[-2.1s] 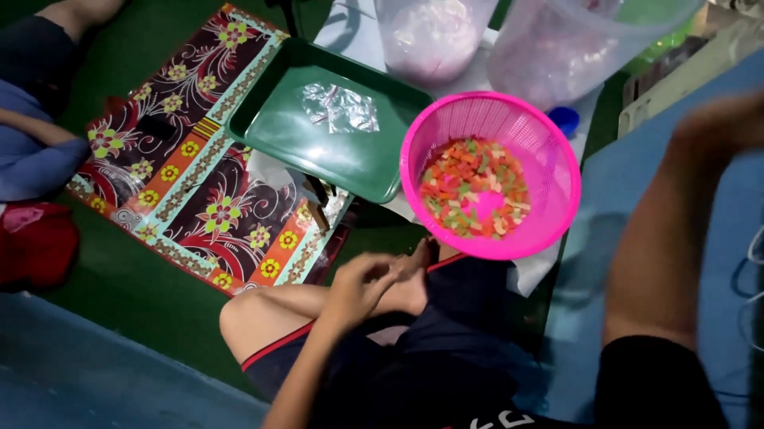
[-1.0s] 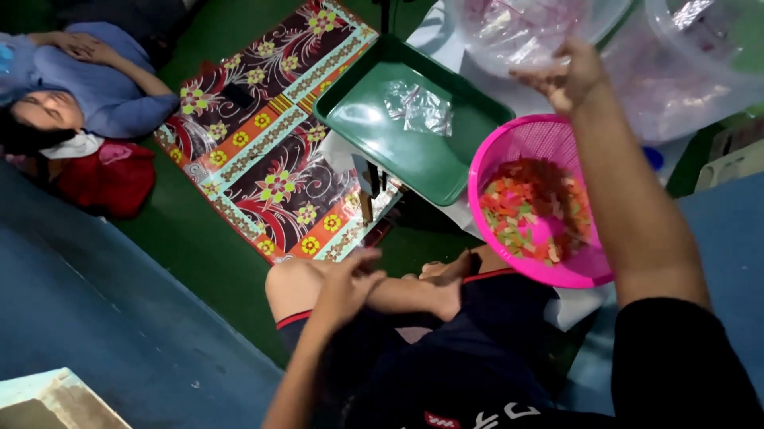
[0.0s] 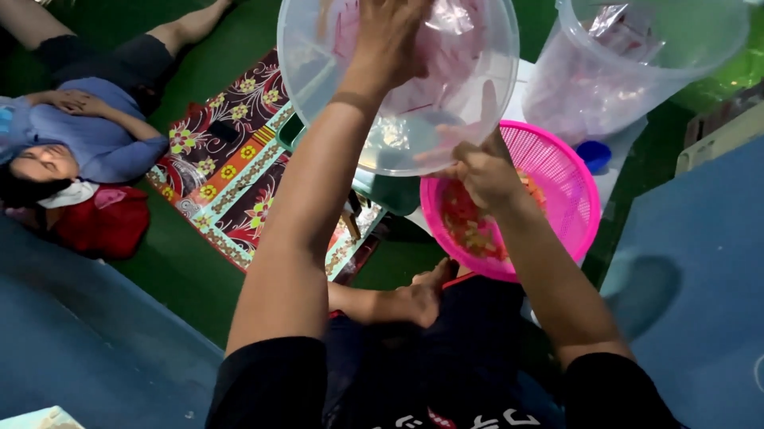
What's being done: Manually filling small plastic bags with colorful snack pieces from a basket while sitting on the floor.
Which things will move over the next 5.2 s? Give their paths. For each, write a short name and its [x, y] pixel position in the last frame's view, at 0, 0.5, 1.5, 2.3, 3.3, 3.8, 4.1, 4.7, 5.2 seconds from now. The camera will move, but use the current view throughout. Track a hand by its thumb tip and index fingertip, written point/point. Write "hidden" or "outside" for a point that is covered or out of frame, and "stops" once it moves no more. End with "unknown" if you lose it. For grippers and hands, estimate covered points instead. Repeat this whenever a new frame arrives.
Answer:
small clear plastic bucket: [400, 66] [386, 79] [464, 65] [518, 130] stops
bunch of small clear zip bags: [418, 45] [415, 65] [376, 61] [369, 109] [398, 120] [398, 120] [398, 120] [398, 120] [399, 112]
small clear zip bag: hidden hidden hidden hidden hidden hidden [379, 206] [410, 269] [418, 281]
left hand: [423, 68]/outside [380, 101]/[398, 54] [372, 45]/[352, 30] [363, 128]/[322, 76] [333, 92]/[302, 113] [342, 116]/[301, 111] [376, 182]/[368, 193] [421, 110]/[412, 76] [401, 93]/[401, 90]
right hand: [452, 147]/[489, 94] [442, 156]/[452, 113] [509, 44]/[496, 45] [488, 50]/[473, 60] [431, 278]/[423, 257] [418, 286]/[411, 268] [407, 294]/[426, 237] [425, 283]/[423, 278] [425, 297]/[430, 282]

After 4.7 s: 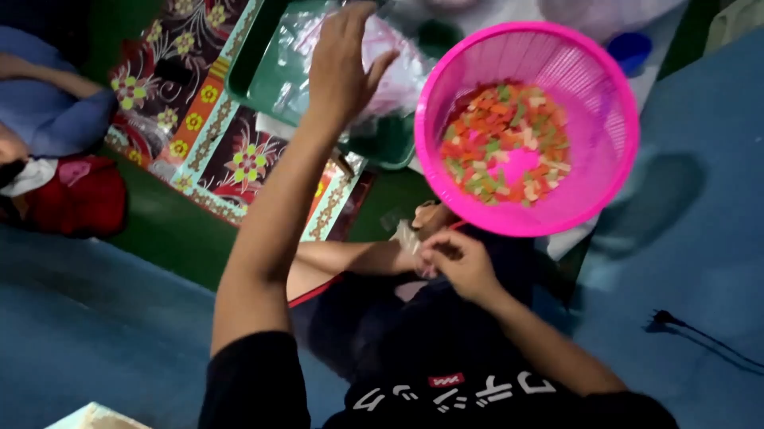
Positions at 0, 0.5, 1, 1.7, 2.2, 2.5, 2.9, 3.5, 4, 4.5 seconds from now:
bunch of small clear zip bags: [376, 66] [364, 63] [372, 154] stops
small clear zip bag: [409, 242] [420, 251] [409, 256] [433, 287] [439, 285] [437, 288] [436, 293] [407, 293] [401, 296] [400, 289]
left hand: [395, 50]/[373, 7] [370, 23]/[369, 19] [393, 238]/[380, 193] [421, 299]/[414, 272] [431, 294]/[430, 290] [442, 298]/[437, 293] [434, 294]/[438, 288] [406, 297]/[413, 285] [398, 302]/[402, 292] [391, 294]/[393, 284]
right hand: [427, 256]/[425, 250] [430, 267]/[434, 249] [417, 274]/[420, 254] [438, 299]/[446, 266] [439, 289]/[457, 278] [439, 291]/[445, 285] [442, 294]/[446, 290] [480, 281]/[477, 270] [525, 237]/[524, 222] [544, 212]/[544, 195]

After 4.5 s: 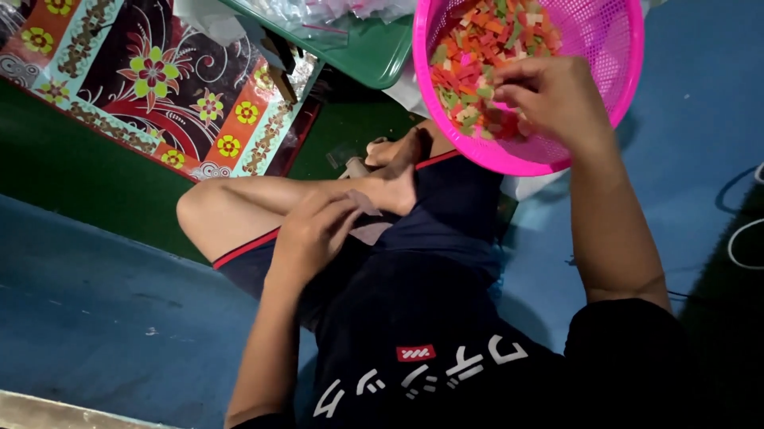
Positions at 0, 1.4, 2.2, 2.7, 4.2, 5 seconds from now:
small clear zip bag: [364, 206] [450, 110] [442, 113] hidden hidden hidden
small clear zip bag: hidden hidden hidden hidden outside [399, 110]
pinch of colorful snack pieces: [492, 91] [454, 103] hidden hidden hidden hidden
left hand: [356, 214]/[355, 201] [456, 121]/[445, 115] [435, 174]/[415, 138] [387, 215]/[383, 193] [343, 9]/[339, 13] [402, 118]/[400, 95]
right hand: [501, 92]/[498, 72] [462, 122]/[462, 96] [480, 91]/[473, 95] outside [438, 128]/[425, 102] [416, 111]/[416, 97]

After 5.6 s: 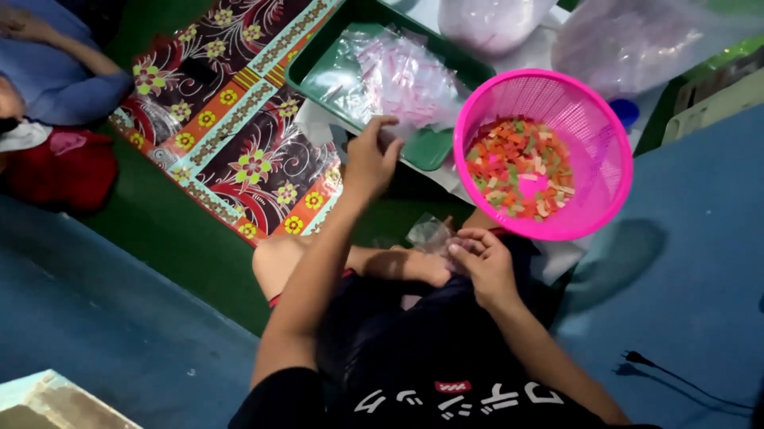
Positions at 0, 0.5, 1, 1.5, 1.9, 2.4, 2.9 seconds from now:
small clear zip bag: [432, 237] [414, 249] [412, 255] [413, 265] [412, 269] [422, 282] [403, 280]
left hand: [405, 143]/[398, 122] [412, 256]/[408, 234] [407, 276]/[408, 263] [418, 280]/[417, 279] [408, 275]/[404, 273] [409, 296]/[421, 284] [403, 284]/[412, 269]
right hand: [451, 246]/[460, 231] [425, 260]/[424, 243] [423, 270]/[419, 250] [422, 275]/[424, 270] [424, 272]/[423, 270] [441, 281]/[440, 276] [527, 231]/[533, 189]

